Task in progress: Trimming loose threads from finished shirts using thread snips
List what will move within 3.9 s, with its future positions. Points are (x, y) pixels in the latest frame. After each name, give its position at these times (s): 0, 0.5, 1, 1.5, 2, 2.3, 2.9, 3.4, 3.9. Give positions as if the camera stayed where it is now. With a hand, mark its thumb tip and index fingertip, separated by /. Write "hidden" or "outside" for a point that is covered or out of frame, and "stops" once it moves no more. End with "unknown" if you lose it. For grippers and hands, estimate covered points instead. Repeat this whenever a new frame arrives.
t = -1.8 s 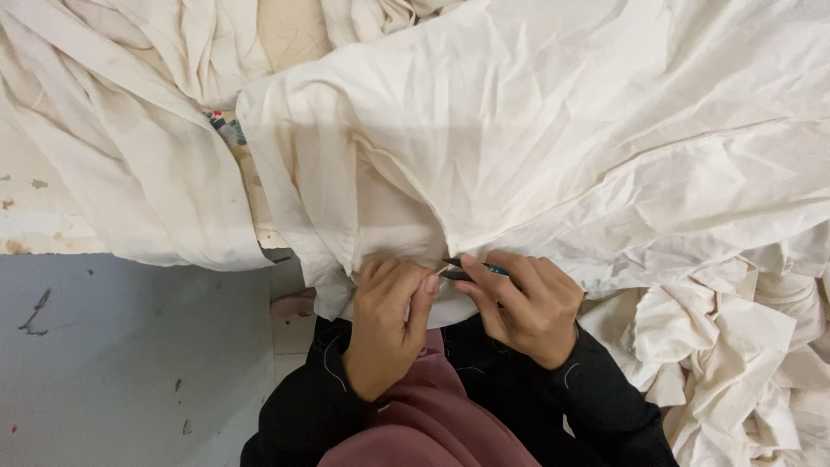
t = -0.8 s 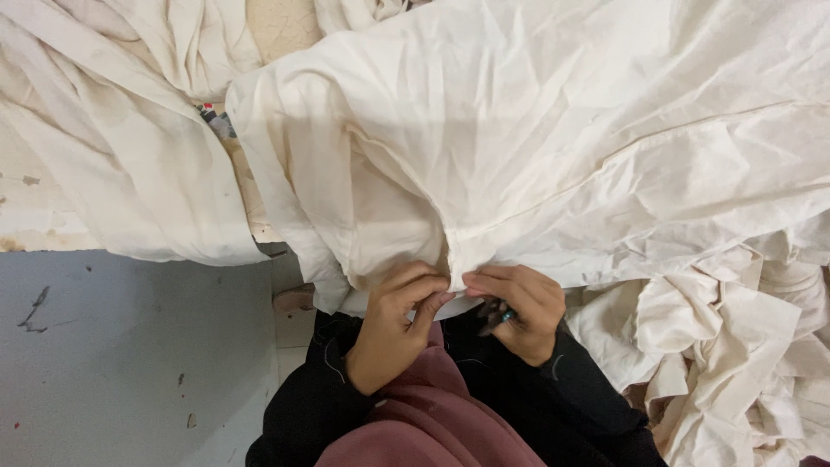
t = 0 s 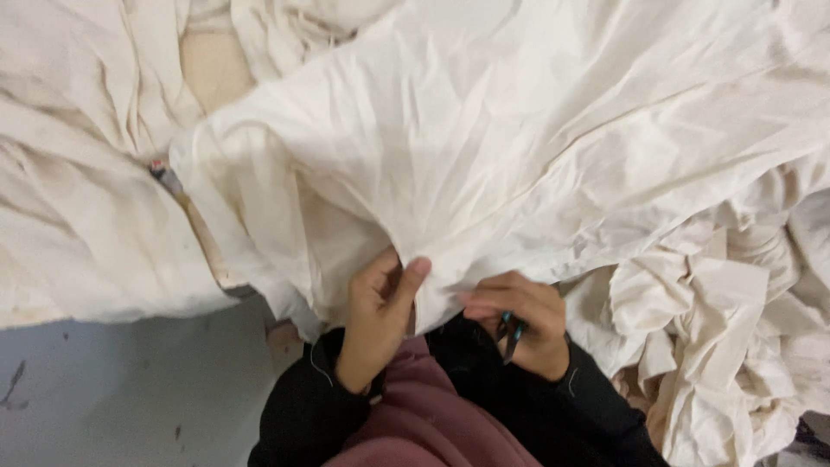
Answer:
black and teal thread snips: (511, 333) (487, 319) (505, 301) (524, 304) (496, 306) (553, 307) (672, 254) (662, 240) (651, 224)
white button-up shirt: (506, 156) (494, 170) (494, 161) (499, 167) (499, 169) (506, 162) (443, 176) (496, 207) (498, 224)
left hand: (430, 248)/(436, 272) (426, 262)/(431, 284) (451, 304)/(448, 289) (446, 308)/(445, 306) (443, 320)/(439, 323) (349, 286)/(334, 280) (209, 277)/(187, 304) (258, 337)/(247, 315) (273, 298)/(234, 238)
right hand: (461, 307)/(458, 299) (442, 298)/(437, 298) (463, 292)/(461, 302) (502, 320)/(512, 282) (462, 315)/(472, 301) (506, 302)/(551, 272) (651, 208)/(665, 185) outside/(821, 326) (612, 185)/(664, 134)

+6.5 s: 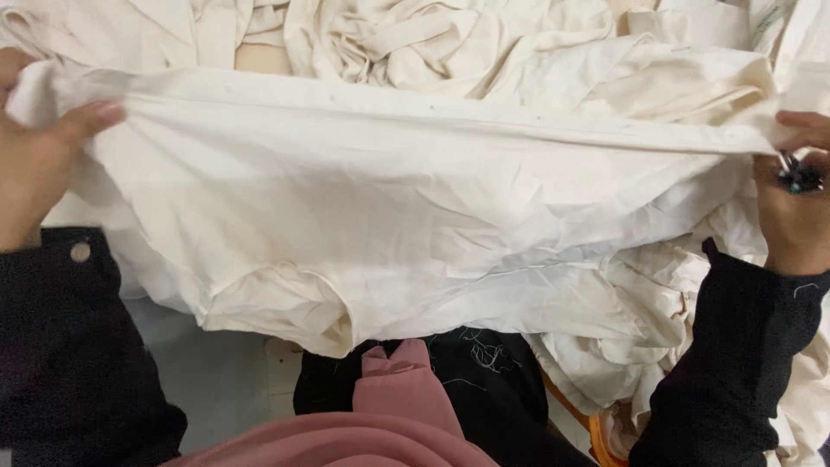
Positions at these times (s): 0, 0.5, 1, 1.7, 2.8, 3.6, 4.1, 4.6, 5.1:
black and teal thread snips: (796, 174) (703, 201) (611, 227) (648, 338) (611, 299) (605, 288) (598, 284) (594, 279) (619, 289)
white button-up shirt: (421, 201) (397, 165) (372, 129) (370, 146) (389, 149) (394, 134) (401, 127) (402, 128) (382, 138)

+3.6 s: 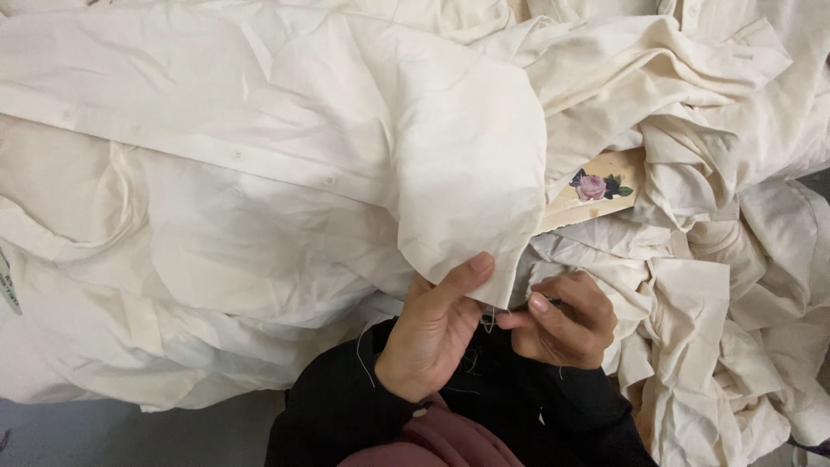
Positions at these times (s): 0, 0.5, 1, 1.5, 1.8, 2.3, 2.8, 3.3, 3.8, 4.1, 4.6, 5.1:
black and teal thread snips: (529, 306) (525, 301) (520, 295) (545, 302) (545, 269) (467, 282) (467, 291) (489, 307) (505, 321) (446, 301) (394, 325) (391, 336)
white button-up shirt: (272, 195) (264, 195) (264, 196) (266, 198) (263, 202) (261, 213) (256, 216) (258, 217) (268, 204) (254, 221) (220, 242) (216, 248)
left hand: (484, 260)/(474, 212) (469, 255)/(453, 217) (468, 258)/(463, 245) (489, 273)/(475, 244) (404, 238)/(402, 212) (399, 294)/(390, 337) (404, 300)/(416, 330) (402, 301)/(388, 343) (377, 295)/(391, 284) (329, 307)/(364, 313) (317, 313)/(338, 351) (320, 314)/(325, 365)
right hand: (504, 309)/(535, 303) (503, 296)/(535, 301) (505, 288)/(527, 293) (512, 305)/(528, 275) (515, 265)/(539, 259) (455, 300)/(468, 274) (456, 307)/(467, 286) (481, 310)/(492, 295) (467, 289)/(468, 281) (425, 309)/(441, 281) (376, 340)/(377, 314) (383, 339)/(392, 320)

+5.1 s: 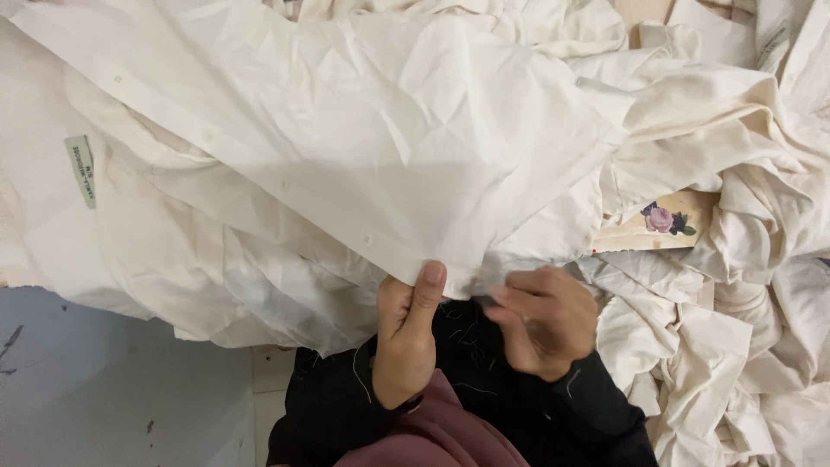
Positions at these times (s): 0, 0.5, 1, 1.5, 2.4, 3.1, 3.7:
black and teal thread snips: (490, 300) (506, 313) (490, 283) (483, 294) (435, 297) (580, 353) (504, 289)
white button-up shirt: (350, 175) (349, 175) (352, 180) (347, 183) (329, 190) stops
left hand: (437, 261)/(421, 313) (451, 264)/(457, 289) (395, 267)/(407, 242) (415, 275)/(418, 263) (433, 295)/(422, 272) (428, 279)/(424, 287) (397, 280)/(371, 225)
right hand: (480, 301)/(495, 284) (457, 331)/(483, 293) (474, 290)/(496, 267) (456, 298)/(464, 286) (421, 316)/(428, 283) (511, 349)/(501, 338) (456, 261)/(463, 263)

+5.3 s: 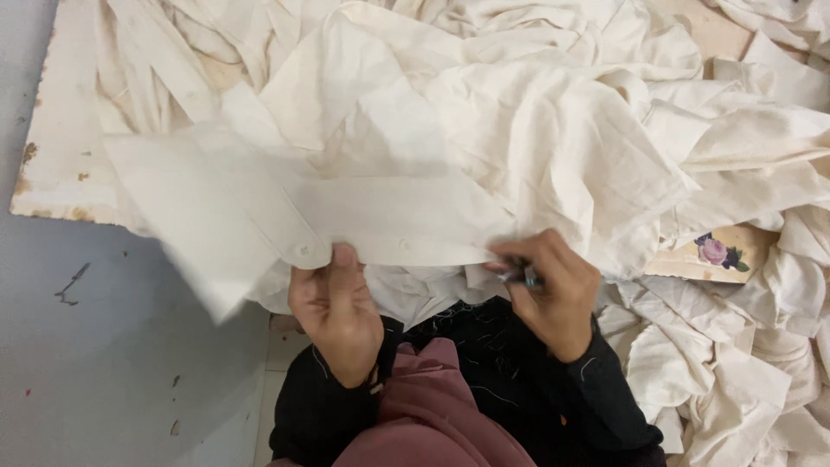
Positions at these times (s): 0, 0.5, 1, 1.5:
black and teal thread snips: (524, 275) (480, 283) (471, 294) (487, 315)
white button-up shirt: (409, 182) (411, 194) (408, 195) (417, 201)
left hand: (347, 261)/(335, 257) (376, 283)/(375, 282) (387, 282)/(390, 291) (417, 300)/(420, 316)
right hand: (507, 272)/(503, 251) (460, 295)/(474, 276) (466, 296)/(472, 289) (470, 323)/(494, 290)

